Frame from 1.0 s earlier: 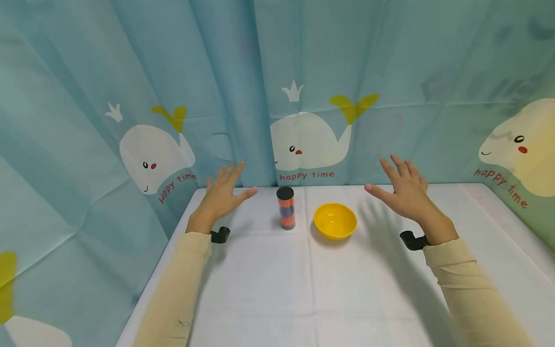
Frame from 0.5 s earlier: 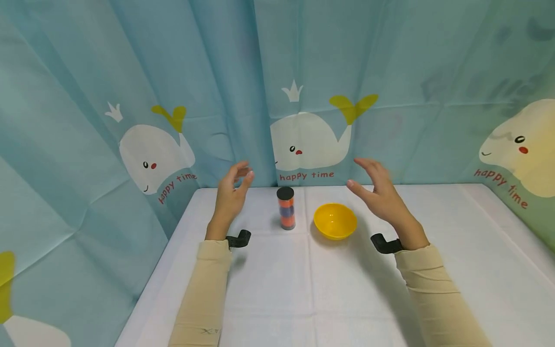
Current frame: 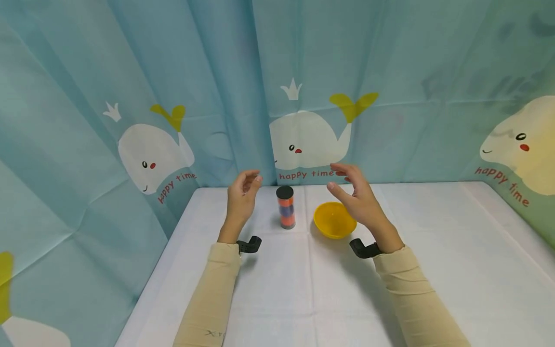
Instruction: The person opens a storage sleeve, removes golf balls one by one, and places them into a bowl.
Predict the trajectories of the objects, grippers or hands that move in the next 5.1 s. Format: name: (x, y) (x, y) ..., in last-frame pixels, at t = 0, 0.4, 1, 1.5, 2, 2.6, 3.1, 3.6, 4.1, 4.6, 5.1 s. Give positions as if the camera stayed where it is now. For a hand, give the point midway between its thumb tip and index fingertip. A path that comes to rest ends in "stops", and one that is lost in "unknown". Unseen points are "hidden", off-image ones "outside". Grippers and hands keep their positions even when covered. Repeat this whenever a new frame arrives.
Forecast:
black round cap: (284, 192) (284, 192) (284, 192) (287, 192) (299, 201) (306, 202) (310, 198) (314, 193) stops
orange golf ball: (285, 201) (285, 201) (285, 201) (287, 202) (295, 207) (297, 206) (299, 201) (303, 197) stops
orange golf ball: (287, 221) (287, 221) (287, 221) hidden hidden hidden (278, 211) stops
left hand: (260, 174) (276, 180) (294, 197) (294, 208) (299, 216) (297, 213) (293, 207) stops
right hand: (330, 176) (319, 185) (310, 191) (304, 196) (301, 202) (302, 204) (305, 200) (311, 193) stops

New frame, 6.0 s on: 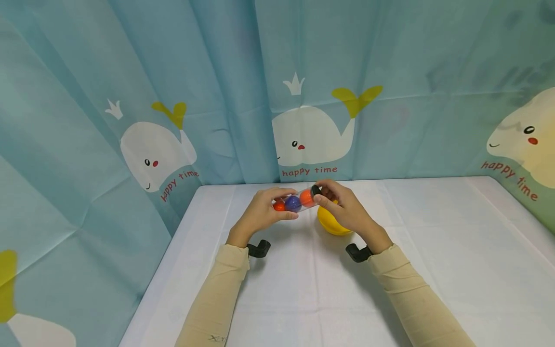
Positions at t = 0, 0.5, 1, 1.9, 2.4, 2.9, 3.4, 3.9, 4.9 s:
clear plastic tube: (294, 203) (293, 205) (292, 205) (291, 207) (291, 207) (288, 199) (282, 193) (278, 191) (278, 191)
black round cap: (316, 192) (316, 193) (314, 193) (313, 194) (314, 190) (317, 189) (311, 196) (301, 209) (289, 230)
orange golf ball: (307, 198) (306, 199) (305, 199) (304, 201) (304, 200) (300, 194) (293, 187) (289, 184) (289, 184)
blue golf ball: (293, 203) (293, 205) (291, 205) (290, 207) (291, 207) (285, 201) (279, 194) stops
orange golf ball: (279, 206) (280, 208) (278, 208) (277, 210) (278, 212) (272, 205) (267, 199) (263, 197) (262, 197)
left hand: (298, 206) (298, 207) (296, 207) (296, 209) (296, 209) (291, 202) (284, 195) (280, 191) (280, 192)
right hand: (314, 192) (313, 193) (312, 193) (311, 195) (312, 192) (315, 190) (310, 197) (300, 211) (288, 232)

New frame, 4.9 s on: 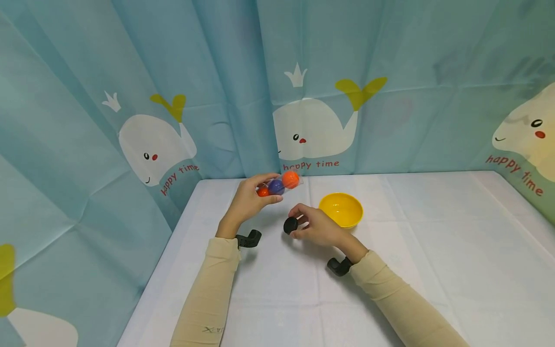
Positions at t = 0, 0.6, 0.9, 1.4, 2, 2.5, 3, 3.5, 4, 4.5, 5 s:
clear plastic tube: (279, 186) (280, 187) (281, 187) (283, 189) (285, 189) (289, 189) (298, 188) (305, 188) (305, 190) stops
black round cap: (290, 226) (293, 233) (294, 235) stops
orange golf ball: (290, 179) (292, 182) (293, 182) (295, 184) (296, 185) (300, 186) (311, 186) (318, 186) (318, 190) (321, 192) (330, 193)
blue golf ball: (277, 187) (278, 188) (278, 188) (280, 190) (282, 190) (285, 190) (295, 188) (301, 188) (300, 190) (303, 191) (313, 192)
orange golf ball: (263, 192) (265, 193) (265, 193) (267, 193) (269, 193) (272, 193) (281, 190) (287, 189) (286, 190) (289, 191) (296, 191)
left hand: (281, 187) (282, 188) (283, 189) (284, 190) (286, 191) (289, 192) (298, 189) (303, 189) (303, 192) stops
right hand: (289, 227) (292, 235) (294, 237) (297, 240) (299, 229) (329, 204) (337, 197) (338, 193) (338, 195) (332, 195) (329, 196)

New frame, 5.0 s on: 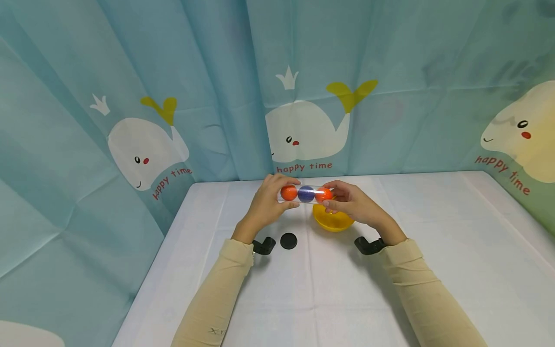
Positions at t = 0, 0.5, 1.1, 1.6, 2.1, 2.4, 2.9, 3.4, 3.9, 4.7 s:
orange golf ball: (323, 195) (326, 194) (327, 194) (329, 194) (335, 191) (336, 190) (337, 192) (338, 195) (340, 199) (339, 205)
blue golf ball: (306, 194) (308, 193) (307, 192) (306, 192) (307, 194) (311, 194) (313, 193) (308, 193) (299, 193) (294, 193)
right hand: (322, 198) (323, 197) (324, 197) (327, 197) (333, 194) (334, 193) (335, 195) (338, 198) (340, 201) (339, 205)

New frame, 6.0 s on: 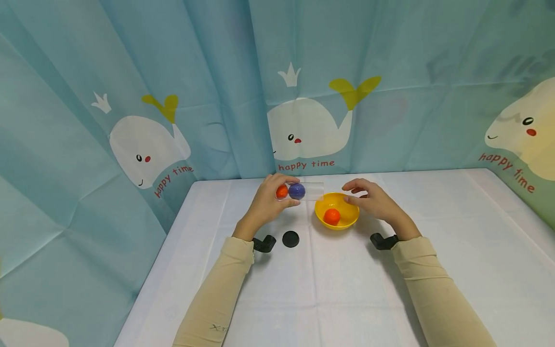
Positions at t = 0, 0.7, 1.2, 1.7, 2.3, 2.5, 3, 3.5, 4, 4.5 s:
blue golf ball: (297, 192) (298, 192) (321, 195) (330, 194) (332, 193) (334, 192) (340, 191) (345, 190) (349, 191) (349, 194)
orange golf ball: (282, 192) (284, 192) (302, 193) (311, 191) stops
right hand: (345, 194) (329, 197) (326, 197) (327, 196) (330, 196) (332, 195) (338, 193) (344, 192) (347, 192) (347, 196)

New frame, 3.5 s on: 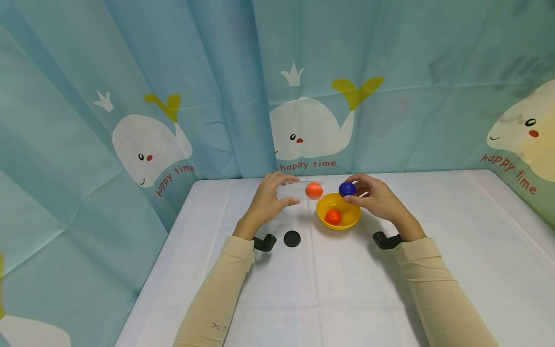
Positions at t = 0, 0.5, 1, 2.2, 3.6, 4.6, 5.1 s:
blue golf ball: (347, 190) (351, 191) (351, 195) (347, 205) (345, 212) stops
orange golf ball: (314, 191) (314, 191) (314, 191) (315, 192) (323, 194) (339, 191) (341, 191)
right hand: (346, 192) (349, 192) (349, 196) (347, 206) (331, 196) (335, 194) (336, 194)

